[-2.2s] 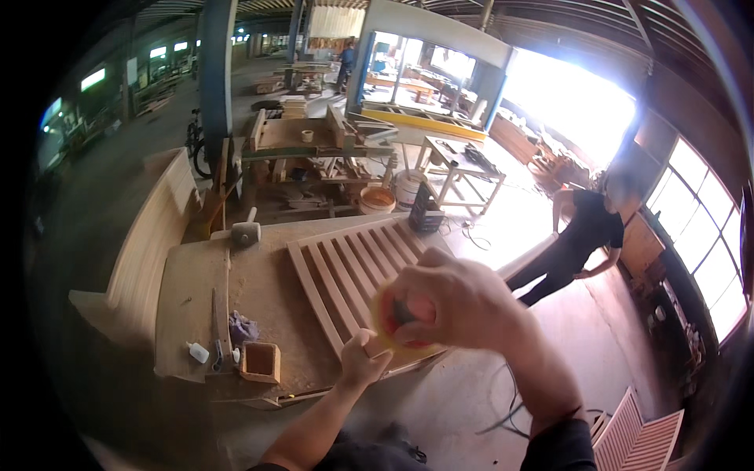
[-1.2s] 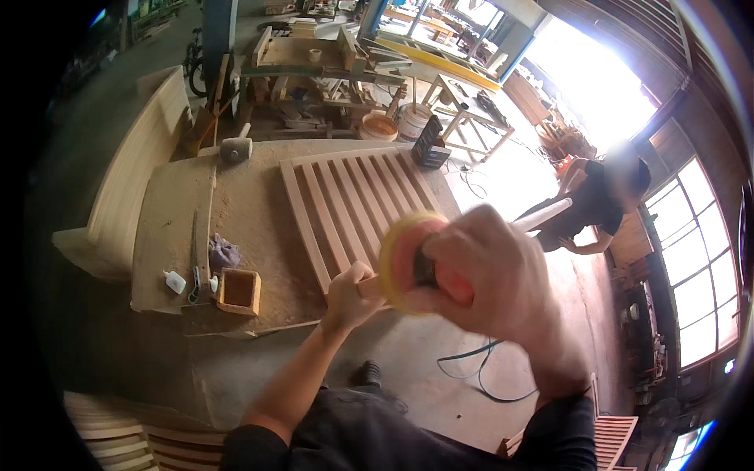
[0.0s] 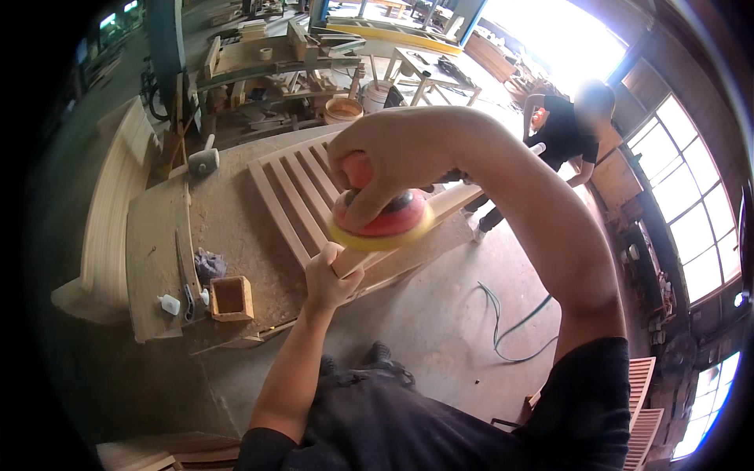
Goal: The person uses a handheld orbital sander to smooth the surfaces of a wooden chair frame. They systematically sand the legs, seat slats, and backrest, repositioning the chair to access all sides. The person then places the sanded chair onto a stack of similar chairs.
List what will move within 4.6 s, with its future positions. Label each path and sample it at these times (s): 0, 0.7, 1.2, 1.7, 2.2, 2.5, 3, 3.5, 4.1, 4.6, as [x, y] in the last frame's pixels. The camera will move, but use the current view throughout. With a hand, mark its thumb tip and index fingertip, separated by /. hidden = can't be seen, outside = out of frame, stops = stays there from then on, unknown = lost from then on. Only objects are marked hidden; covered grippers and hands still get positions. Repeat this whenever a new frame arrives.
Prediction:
red and yellow orbital sander: [379, 212] [416, 214] [397, 225] [420, 204] [403, 211] [400, 222] [424, 221] [416, 228] [401, 271] [372, 210]
slatted wooden chair frame: [330, 218] [352, 210] [342, 212] [349, 212] [337, 208] [334, 211] [352, 216] [349, 210] [366, 215] [358, 223]
right hand: [358, 230]/[364, 191] [419, 238]/[423, 192] [403, 256]/[404, 203] [412, 229]/[420, 182] [400, 225]/[397, 178] [401, 243]/[405, 189] [424, 252]/[438, 214] [414, 264]/[434, 229] [370, 284]/[403, 287] [376, 233]/[365, 195]

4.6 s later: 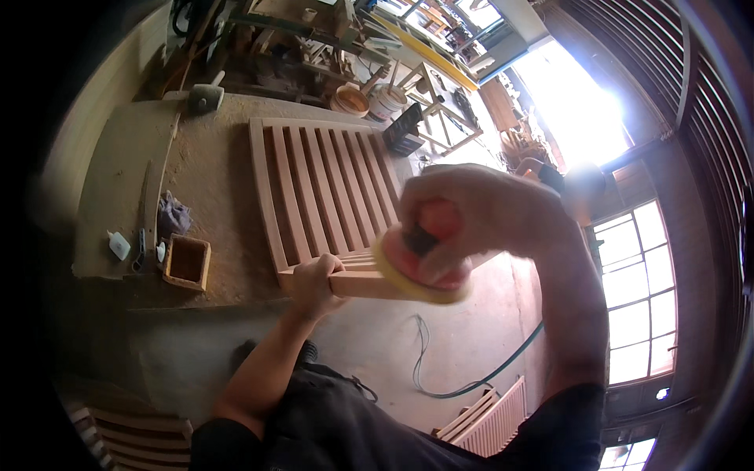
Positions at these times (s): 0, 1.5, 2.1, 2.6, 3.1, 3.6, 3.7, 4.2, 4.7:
red and yellow orbital sander: [424, 250] [364, 334] [411, 365] [414, 346] [425, 305] [462, 267] [479, 264] [528, 252] [537, 234]
slatted wooden chair frame: [349, 230] [404, 242] [438, 241] [445, 232] [450, 221] [478, 209] [480, 207] [483, 214] [485, 206]
left hand: [355, 278]/[338, 270] [345, 298]/[348, 239] [343, 244]/[337, 240] [359, 236]/[343, 244] [366, 266]/[348, 272] [485, 249]/[454, 246] [500, 256]/[478, 244] [493, 243]/[489, 236] [496, 246]/[487, 238]
right hand: [425, 276]/[417, 229] [358, 347]/[371, 322] [408, 371]/[414, 355] [412, 352]/[419, 337] [422, 311]/[430, 295] [462, 270]/[470, 263] [478, 266]/[486, 260] [524, 255]/[538, 248] [531, 243]/[548, 234]

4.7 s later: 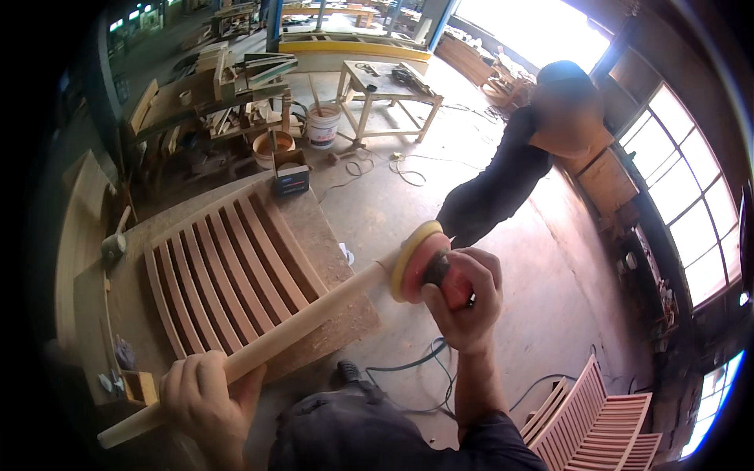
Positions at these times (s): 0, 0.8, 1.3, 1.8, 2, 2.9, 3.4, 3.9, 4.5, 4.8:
red and yellow orbital sander: [431, 268] [369, 249] [392, 268] [368, 318] [381, 349] [361, 312] [352, 311] [349, 313] [410, 375] [420, 383]
slatted wooden chair frame: [247, 288] [236, 295] [213, 327] [270, 329] [277, 321] [292, 299] [271, 315] [271, 313] [336, 301] [338, 306]
left hand: [263, 363]/[219, 366] [269, 356]/[227, 358] [271, 361]/[229, 358] [253, 350]/[219, 350] [246, 351]/[213, 357] [213, 382]/[162, 384] [166, 388]/[144, 393] [170, 390]/[147, 392] [288, 336]/[280, 309] [269, 323]/[279, 305]
right hand: [427, 289]/[454, 260] [335, 260]/[341, 246] [394, 281]/[401, 250] [365, 332]/[380, 305] [379, 357]/[385, 329] [362, 317]/[361, 299] [361, 311]/[353, 297] [360, 313]/[350, 300] [415, 372]/[413, 364] [424, 382]/[423, 362]

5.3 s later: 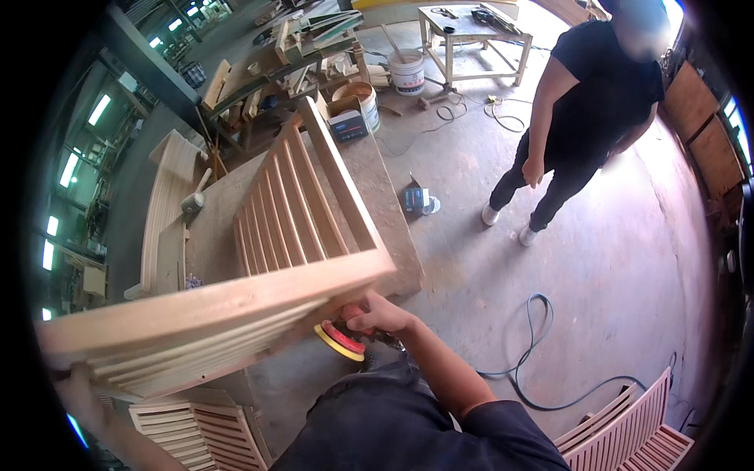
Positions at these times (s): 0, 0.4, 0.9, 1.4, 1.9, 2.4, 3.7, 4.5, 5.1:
red and yellow orbital sander: [344, 334] [342, 341] [300, 249] [248, 271] [281, 253] [325, 295] [402, 254] [140, 198] [119, 268]
slatted wooden chair frame: [277, 294] [263, 289] [210, 235] [199, 261] [197, 265] [197, 243] [197, 243] [191, 243] [172, 261]
right hand: [354, 328]/[342, 298] [342, 330]/[328, 311] [296, 248]/[296, 219] [241, 269]/[239, 239] [261, 246]/[257, 194] [328, 307]/[319, 245] [400, 259]/[410, 235] [150, 216]/[122, 162] [119, 270]/[113, 253]

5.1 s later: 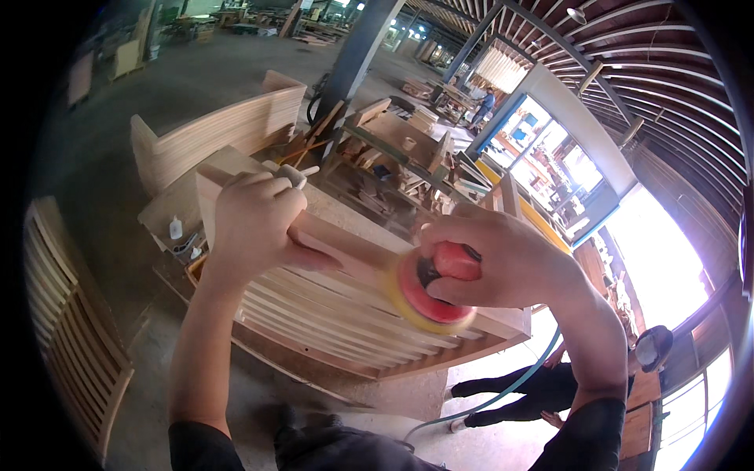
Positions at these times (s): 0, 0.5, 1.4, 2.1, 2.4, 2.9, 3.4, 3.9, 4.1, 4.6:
red and yellow orbital sander: [438, 283] [512, 283] [519, 314] [516, 318] [497, 309] [537, 318] [549, 319] [535, 323] [548, 312] [533, 323]
slatted wooden chair frame: [377, 288] [396, 295] [394, 316] [387, 317] [402, 335] [420, 314] [427, 314] [414, 312] stops
left hand: [342, 267]/[282, 223] [338, 265]/[286, 221] [352, 259]/[336, 246] [357, 258]/[339, 246] [361, 259]/[343, 246] [364, 254]/[347, 246] [360, 253]/[348, 245] [363, 254]/[341, 245] stops
right hand: [441, 287]/[435, 251] [518, 293]/[516, 248] [517, 315]/[519, 287] [515, 317]/[516, 290] [495, 308]/[501, 286] [538, 325]/[541, 299] [545, 329]/[549, 301] [536, 324]/[543, 302] [541, 315]/[552, 297] [534, 326]/[540, 300]

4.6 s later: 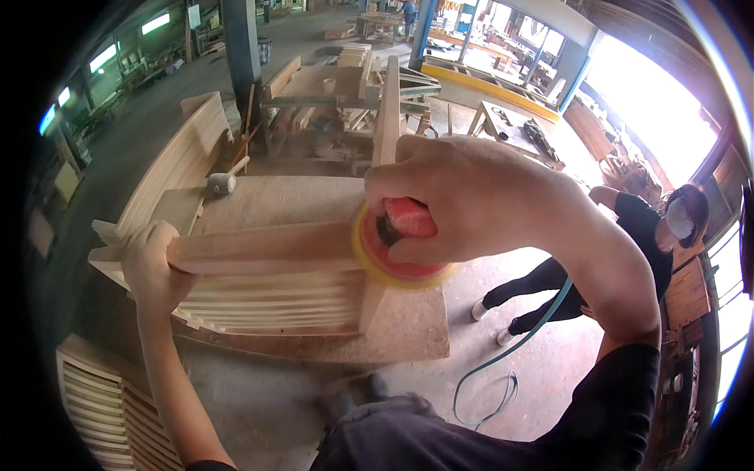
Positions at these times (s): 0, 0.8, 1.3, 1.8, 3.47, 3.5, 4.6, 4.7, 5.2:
red and yellow orbital sander: [403, 233] [410, 204] [420, 188] [409, 195] [505, 241] [503, 249] [410, 288] [435, 292] [410, 280]
slatted wooden chair frame: [312, 261] [316, 264] [318, 260] [314, 262] [314, 260] [315, 261] [295, 262] [294, 266] [301, 269]
left hand: [199, 243]/[171, 250] [199, 244]/[172, 249] [204, 243]/[175, 247] [192, 245]/[171, 250] [198, 245]/[171, 251] [198, 245]/[172, 251] [245, 251]/[232, 234] [242, 249]/[230, 233] [238, 239]/[225, 228]
right hand: [406, 237]/[403, 194] [403, 214]/[411, 179] [409, 199]/[415, 166] [403, 204]/[400, 168] [496, 260]/[532, 219] [492, 268]/[532, 232] [393, 289]/[423, 306] [404, 288]/[436, 306] [383, 285]/[420, 301]

